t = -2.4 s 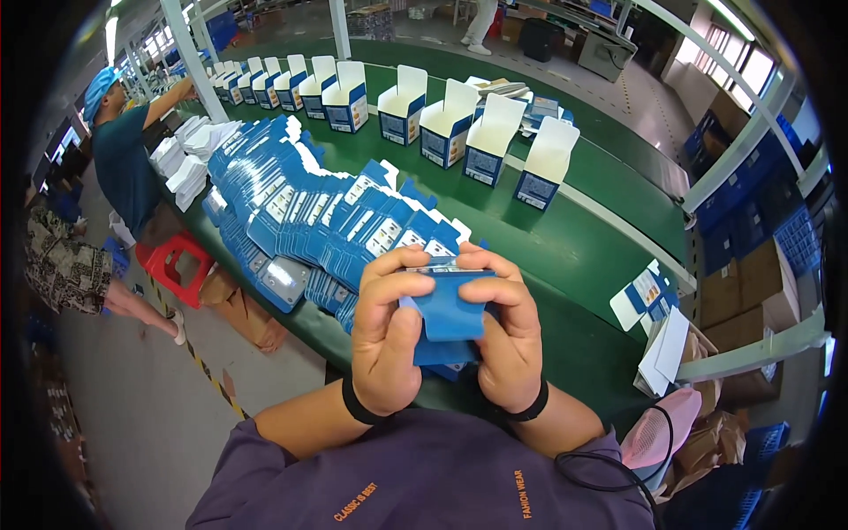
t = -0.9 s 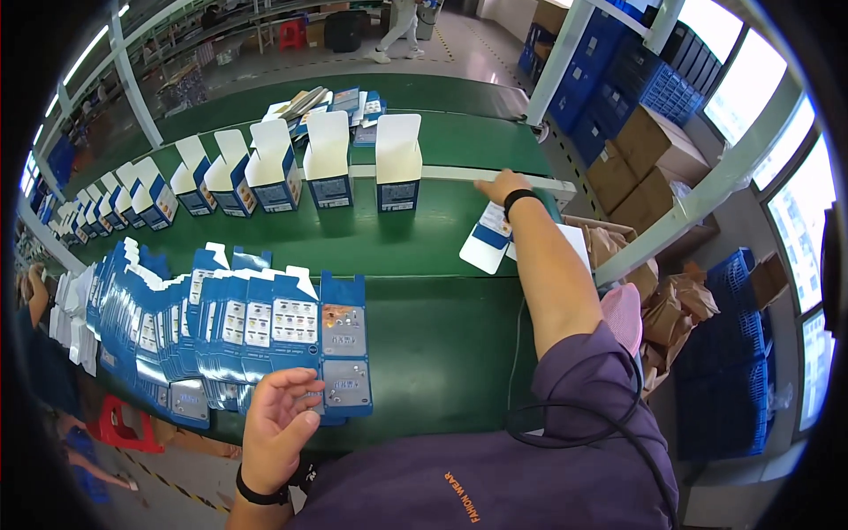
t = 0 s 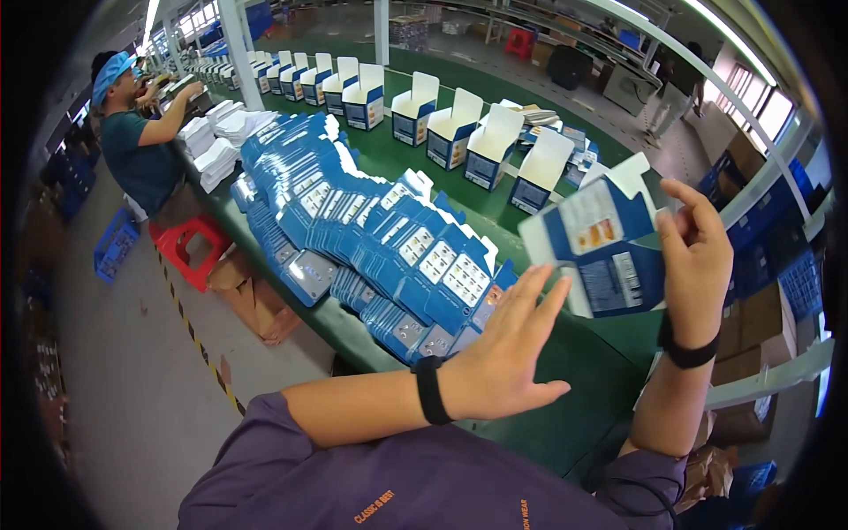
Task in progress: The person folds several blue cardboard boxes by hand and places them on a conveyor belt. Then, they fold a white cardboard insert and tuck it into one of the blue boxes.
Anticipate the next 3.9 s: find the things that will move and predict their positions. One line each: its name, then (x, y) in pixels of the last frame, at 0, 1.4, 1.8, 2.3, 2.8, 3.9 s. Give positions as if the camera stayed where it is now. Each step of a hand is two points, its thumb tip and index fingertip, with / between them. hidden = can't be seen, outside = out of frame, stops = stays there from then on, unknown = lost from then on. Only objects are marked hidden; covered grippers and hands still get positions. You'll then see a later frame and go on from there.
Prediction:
blue cardboard box: (599, 241) (497, 317) (510, 317) (503, 324) (487, 313) (583, 205)
left hand: (552, 355)/(565, 292) (486, 343)/(473, 250) (470, 333)/(470, 264) (483, 337)/(490, 306) (475, 314)/(483, 295) (453, 362)/(464, 305)
right hand: (661, 224)/(663, 187) (508, 370)/(559, 269) (550, 334)/(570, 257) (530, 346)/(534, 318) (504, 320)/(516, 293) (568, 232)/(584, 225)

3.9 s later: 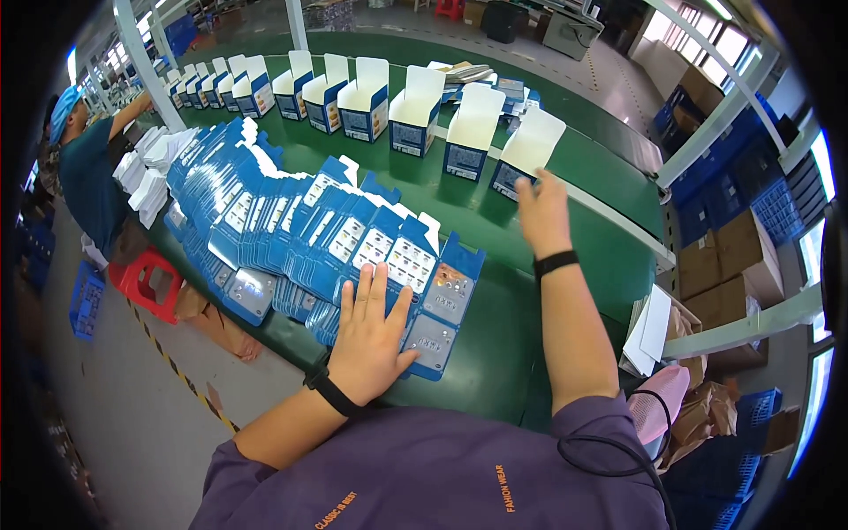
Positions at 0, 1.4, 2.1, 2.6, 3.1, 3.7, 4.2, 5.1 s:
blue cardboard box: (526, 156) (420, 120) stops
blue cardboard box: (427, 302) (366, 352) (391, 354) (540, 185) (496, 147) stops
blue cardboard box: hidden hidden hidden (407, 300) (407, 300) (409, 277) (441, 336) (430, 339)
left hand: (411, 352)/(407, 292) (390, 327)/(369, 270) (409, 345)/(399, 290) (408, 323)/(389, 266) (399, 343)/(386, 276) (429, 336)/(374, 252) (425, 389)/(363, 257) (435, 342)/(421, 286)
right hand: (513, 189)/(530, 178) (447, 321)/(451, 246) (458, 302)/(454, 241) (549, 196)/(552, 188) (467, 231)/(482, 209) (403, 329)/(429, 282) (463, 369)/(498, 249) (452, 315)/(448, 281)

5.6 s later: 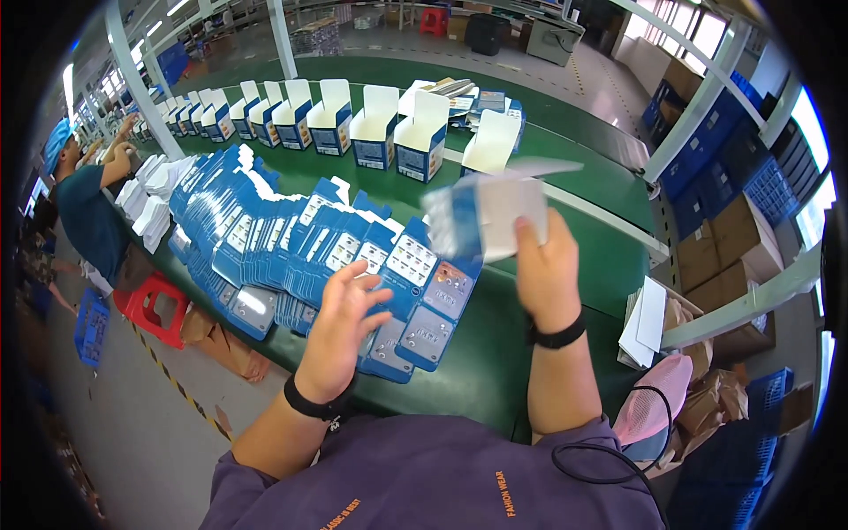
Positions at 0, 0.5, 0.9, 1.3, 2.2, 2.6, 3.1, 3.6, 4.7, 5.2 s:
blue cardboard box: (490, 215) (537, 175) (451, 144) stops
blue cardboard box: (424, 297) (424, 297) (431, 259) (421, 298) (410, 322) (402, 305) (559, 185) (523, 163) stops
blue cardboard box: hidden hidden hidden hidden hidden hidden (401, 305) (401, 305) (409, 339) (378, 352)
left hand: (395, 324)/(370, 269) (419, 339)/(415, 283) (445, 319)/(386, 245) (409, 356)/(382, 263) (387, 330)/(382, 315) (389, 349)/(361, 264) (385, 337)/(372, 282) (394, 349)/(374, 282) (419, 356)/(358, 268) (387, 347)/(373, 316)
right hand: (519, 228)/(518, 209) (536, 197)/(550, 190) (430, 264)/(465, 255) (428, 357)/(488, 220) (432, 326)/(423, 309) (447, 289)/(439, 233) (572, 199)/(574, 195) (481, 234)/(493, 214) (451, 352)/(460, 242) (438, 338)/(431, 304)

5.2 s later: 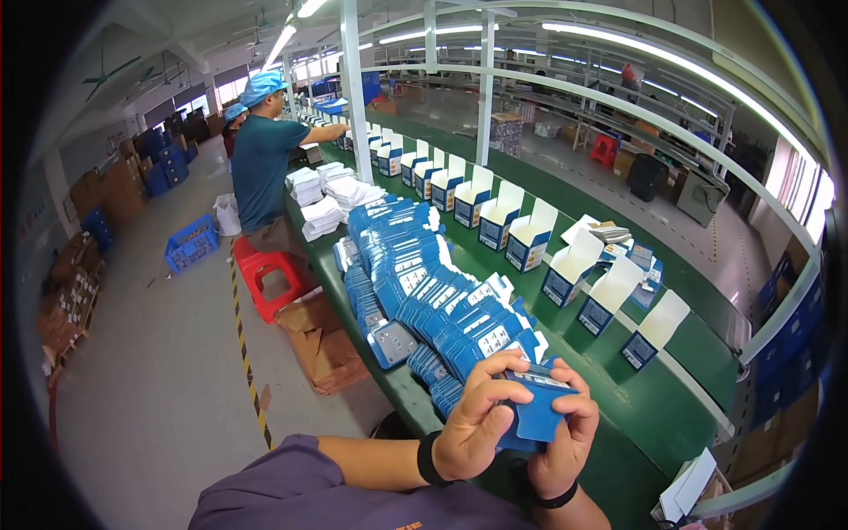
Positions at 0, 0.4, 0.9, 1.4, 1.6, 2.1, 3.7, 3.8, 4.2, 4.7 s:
blue cardboard box: (534, 404) (554, 389) (646, 346) (677, 352) (641, 322) stops
blue cardboard box: hidden hidden (521, 397) (521, 397) (521, 397) (538, 390) (544, 397) (549, 399) (525, 380) (551, 377)
left hand: (514, 412)/(522, 387) (532, 427)/(545, 379) (503, 399)/(500, 355) unknown
right hand: (552, 419)/(559, 395) (549, 406)/(565, 370) (641, 375)/(644, 357) (674, 362)/(685, 364) (571, 373)/(587, 360) (542, 401)/(555, 405) (541, 417)/(568, 366) (548, 416)/(572, 366) (566, 414)/(583, 358) (532, 416)/(534, 412)

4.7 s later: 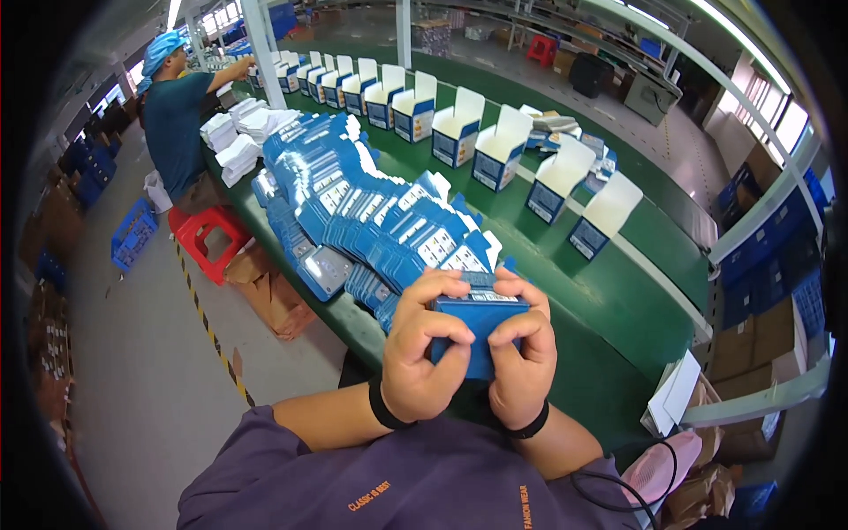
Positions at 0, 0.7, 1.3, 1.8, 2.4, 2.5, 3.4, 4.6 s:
blue cardboard box: (474, 329) (524, 328) (635, 245) (623, 235) stops
blue cardboard box: hidden hidden (484, 314) (488, 309) (524, 316) (521, 319) (491, 345) (649, 259)
left hand: (456, 334)/(469, 329) (431, 265)/(463, 265) (459, 351)/(467, 292) (464, 349)/(460, 284) (505, 373)/(509, 287) (504, 363)/(506, 281) (485, 342)/(495, 319) (459, 350)/(467, 285)
right hand: (489, 330)/(490, 328) (521, 326)/(518, 283) (634, 255)/(647, 256) (515, 297)/(538, 274) (537, 358)/(594, 275) (534, 368)/(588, 271) (515, 340)/(516, 338) (641, 266)/(658, 265)

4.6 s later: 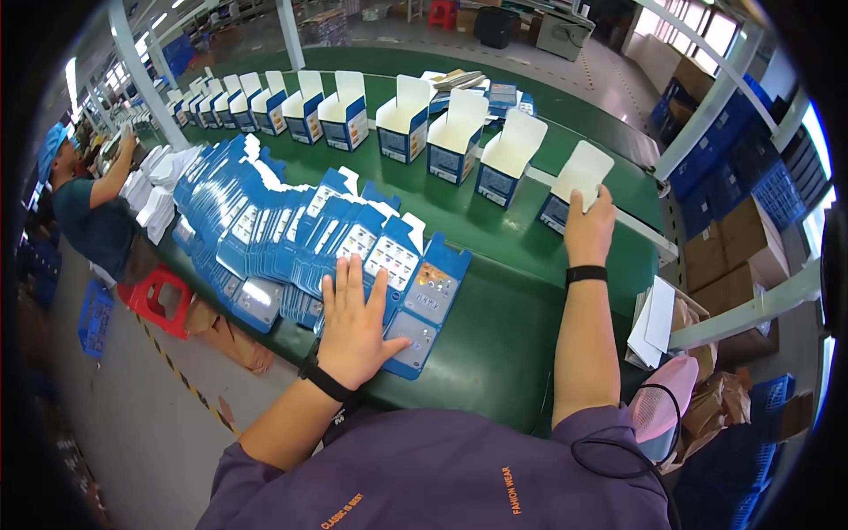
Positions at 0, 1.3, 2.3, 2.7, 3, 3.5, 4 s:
blue cardboard box: (411, 299) (418, 425) (468, 382) (626, 210) (607, 208) (613, 245) (613, 245)
left hand: (397, 339)/(379, 272) (431, 375)/(388, 291) (372, 323)/(376, 265) (422, 342)/(396, 281) (417, 348)/(402, 284) (428, 345)/(406, 285) (430, 341)/(401, 280)
right hand: (570, 197)/(591, 190) (481, 344)/(487, 246) (482, 326)/(460, 277) (613, 212)/(620, 196) (600, 211)/(613, 206) (456, 274)/(462, 254) (466, 273)/(479, 234)

